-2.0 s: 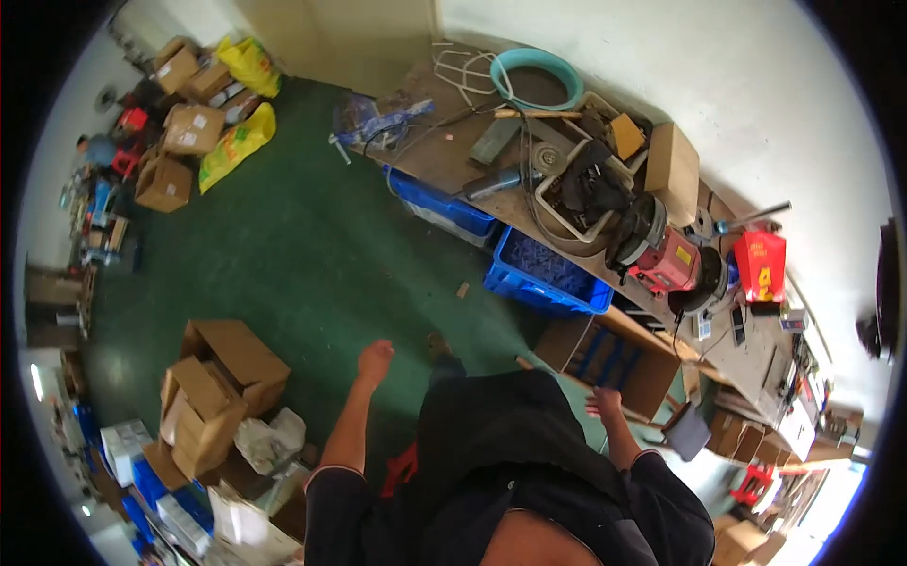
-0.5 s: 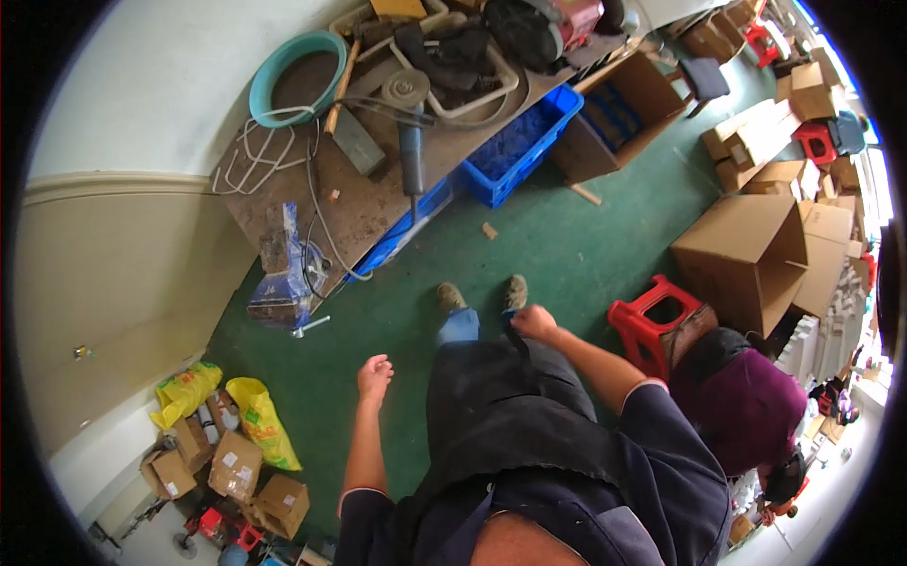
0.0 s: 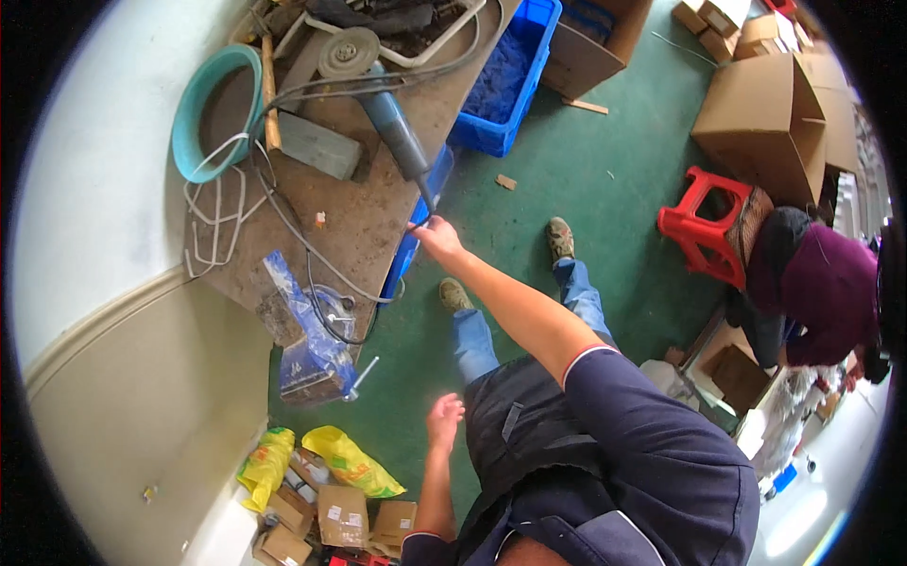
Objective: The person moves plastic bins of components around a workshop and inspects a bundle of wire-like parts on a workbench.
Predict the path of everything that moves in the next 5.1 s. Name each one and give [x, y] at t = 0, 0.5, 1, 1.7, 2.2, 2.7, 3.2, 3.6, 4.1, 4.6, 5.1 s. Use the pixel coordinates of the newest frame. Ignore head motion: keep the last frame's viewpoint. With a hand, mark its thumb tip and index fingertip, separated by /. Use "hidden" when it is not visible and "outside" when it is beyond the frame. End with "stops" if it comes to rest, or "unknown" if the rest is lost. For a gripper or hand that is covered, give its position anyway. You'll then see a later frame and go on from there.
blue bin of translucent white plastic parts: [421, 215] [400, 231] [451, 237] [460, 242] [460, 242] [460, 242] [460, 242] [460, 240] [456, 240] [470, 247] [486, 261]
grey power cable: [291, 224] [291, 224] [291, 224] [496, 202] [499, 199] [521, 197] [517, 187] [520, 174] [527, 113] stops
left hand: [452, 406]/[451, 398] [417, 439]/[417, 434] [462, 389]/[459, 382] [518, 336]/[501, 317] [523, 302]/[518, 294] [543, 302]/[537, 297] [536, 294]/[526, 275] [527, 306]/[514, 287] [522, 308]/[509, 290] [486, 340]/[474, 326] [416, 307]/[412, 304]
right hand: [403, 231]/[421, 225] [390, 238]/[396, 237] [504, 283]/[506, 272] [513, 288]/[515, 281] [518, 285]/[520, 276] [540, 265]/[528, 283] [535, 281]/[529, 283] [557, 267]/[549, 270] [533, 257]/[544, 251] [542, 290]/[546, 275] [581, 321]/[583, 311]

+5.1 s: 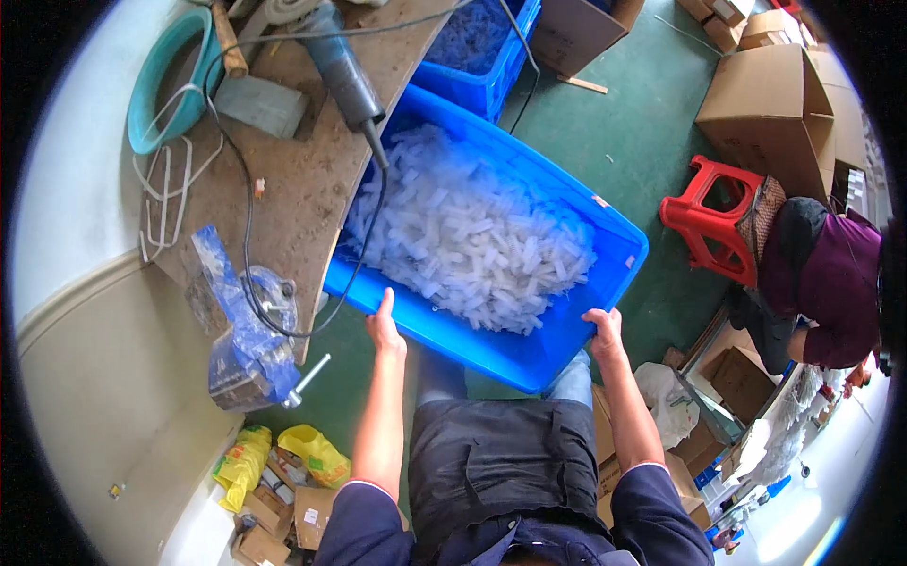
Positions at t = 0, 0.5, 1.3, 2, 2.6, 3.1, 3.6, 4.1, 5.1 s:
blue bin of translucent white plastic parts: [475, 241] [550, 288] [437, 340] [359, 320] stops
white bin of bundled wire parts: hidden [359, 186] [359, 186] [359, 186] [355, 184] [361, 178] [403, 186] [456, 206] [497, 230]
left hand: [390, 291]/[387, 289] [487, 343]/[482, 338] [408, 386]/[403, 382] [379, 389]/[378, 385] [460, 435]/[462, 432] [457, 426]/[457, 420] [456, 381]/[451, 374] [456, 330]/[449, 321] [385, 178]/[400, 184]
right hand: [586, 315]/[588, 304] [653, 338]/[656, 330] [519, 333]/[520, 323] [413, 293]/[421, 294] [391, 183]/[399, 184] [425, 198]/[432, 200] [465, 215]/[470, 221] [541, 253]/[543, 241] [589, 278]/[588, 265]

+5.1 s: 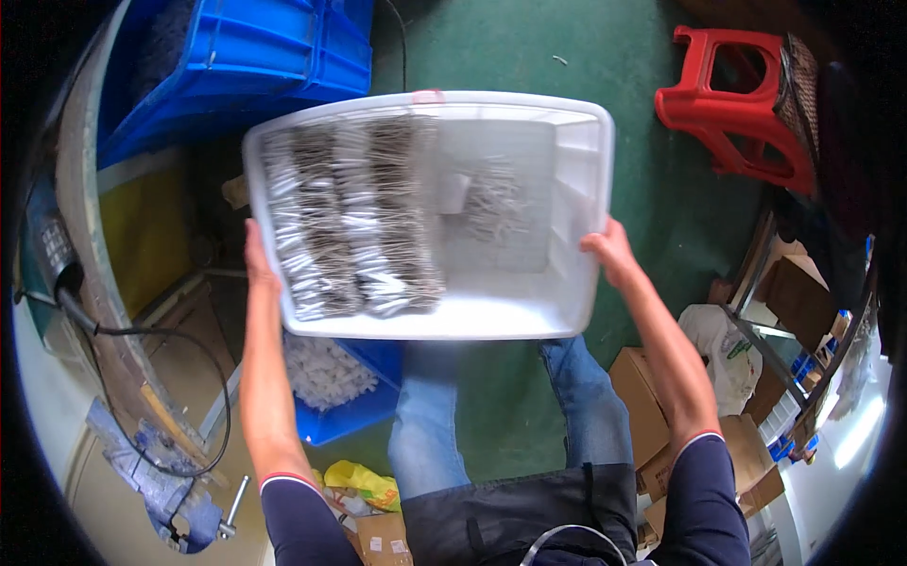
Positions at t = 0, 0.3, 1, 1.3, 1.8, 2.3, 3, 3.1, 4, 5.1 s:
blue bin of translucent white plastic parts: [337, 379] [337, 379] [337, 379] [337, 379] [323, 361] [355, 396] [523, 404] [508, 382] [354, 239] [193, 214]
white bin of bundled wire parts: [429, 215] [551, 236] [581, 202] [559, 225] stops
left hand: [252, 216]/[283, 209] [378, 206]/[413, 205] [426, 308]/[423, 304] [390, 422]/[391, 423] [359, 405]/[361, 402] [395, 438]/[393, 431] [497, 443]/[486, 434] [473, 424]/[462, 415] [361, 342]/[355, 336] [214, 313]/[210, 312]
right hand: [586, 245]/[581, 223] [682, 272]/[678, 260] [702, 239]/[699, 229] [630, 276]/[626, 266] [365, 349]/[374, 327] [417, 393]/[427, 376] [686, 418]/[693, 394] [676, 405]/[684, 379] [533, 285]/[545, 256] [262, 218]/[287, 197]

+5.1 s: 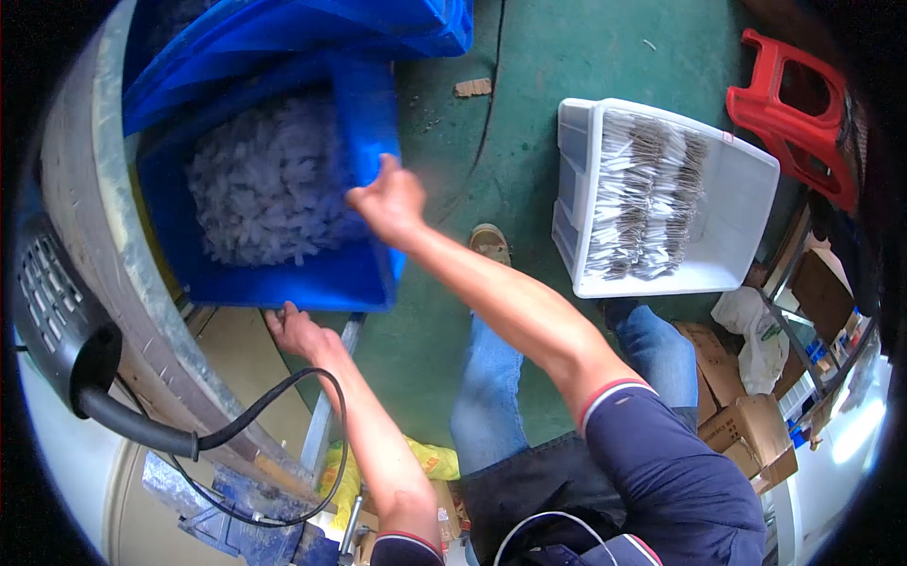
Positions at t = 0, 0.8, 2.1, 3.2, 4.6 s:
blue bin of translucent white plastic parts: [272, 187] [338, 179] [338, 179] [338, 179] hidden
white bin of bundled wire parts: [666, 198] [677, 203] [811, 299] hidden hidden
left hand: [291, 302]/[282, 300] [554, 210]/[541, 203] [600, 260]/[611, 238] [813, 141]/[784, 113] unknown
right hand: [364, 190]/[391, 165] [748, 272]/[757, 279] [830, 263]/[830, 260] unknown

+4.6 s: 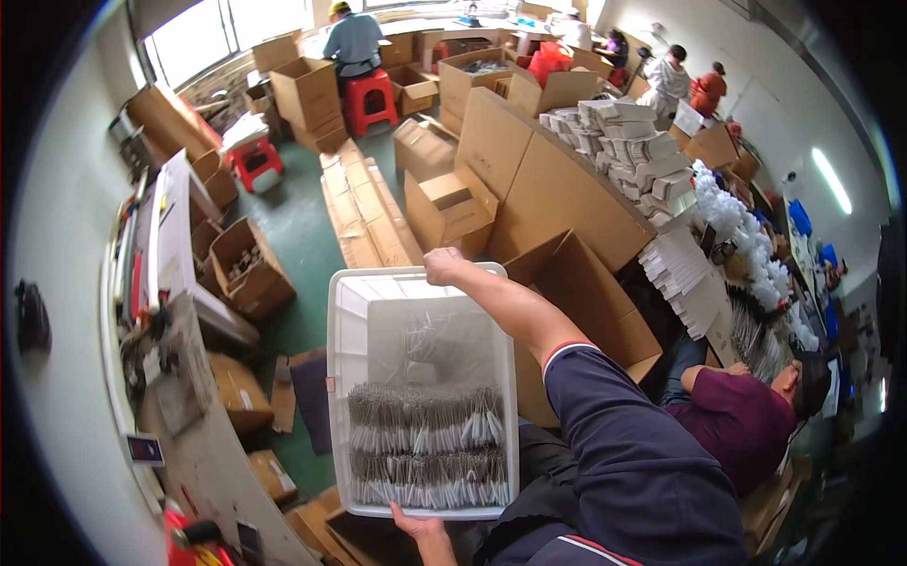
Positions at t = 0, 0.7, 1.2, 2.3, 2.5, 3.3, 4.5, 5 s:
white bin of bundled wire parts: [422, 389] [380, 269] [361, 246] [283, 284] [285, 287] [279, 278] [352, 242] [354, 246]
left hand: [390, 504]/[402, 487] [318, 338]/[331, 332] [291, 284]/[302, 284] [241, 350]/[251, 350] [247, 357]/[258, 357] [243, 352]/[255, 353] [325, 315]/[333, 324] [252, 322]/[256, 332]
right hand: [434, 275]/[434, 274] [441, 198]/[447, 193] [439, 188]/[451, 181] [310, 232]/[317, 231] [306, 233]/[312, 232] [302, 226]/[310, 223] [366, 188]/[369, 185] [374, 187]/[371, 181]

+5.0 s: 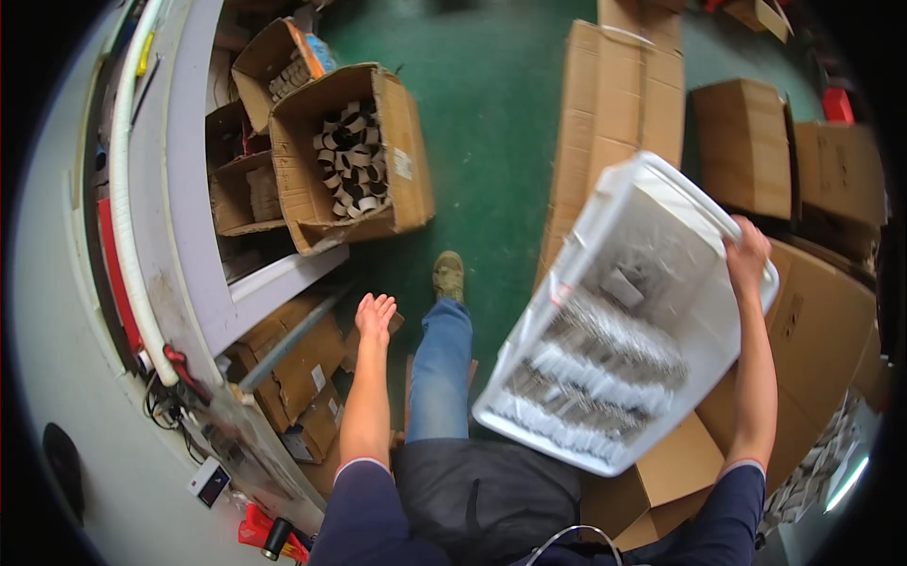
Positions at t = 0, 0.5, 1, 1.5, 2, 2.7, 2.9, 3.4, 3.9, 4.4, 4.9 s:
white bin of bundled wire parts: [626, 318] [619, 328] [627, 324] [633, 328] [634, 322] [665, 293] [643, 313] [632, 324] [611, 330] [481, 316] [437, 285]
open cardboard box of short tube rings: [351, 158] [351, 150] [347, 113] [360, 125] stops
wooden stool with dark padded seat: [429, 482] [429, 482] [429, 482] [429, 482] [429, 482] [424, 476] [405, 481] [423, 486] stops
left hand: [371, 291]/[374, 291] [375, 224]/[377, 223] [368, 189]/[362, 183] [431, 250]/[432, 246] [450, 374]/[448, 365] [464, 442]/[455, 438] [435, 433]/[427, 429] [489, 413]/[517, 407] [511, 411]/[523, 404] [450, 420]/[455, 401] [424, 391]/[429, 381]
right hand: [729, 238]/[736, 222] [737, 249]/[744, 238] [734, 249]/[746, 244] [736, 246]/[746, 238] [738, 230]/[748, 222] [749, 209]/[764, 194] [740, 220]/[755, 214] [736, 231]/[751, 226] [731, 213]/[745, 206] [504, 162]/[517, 149] [477, 162]/[488, 149]

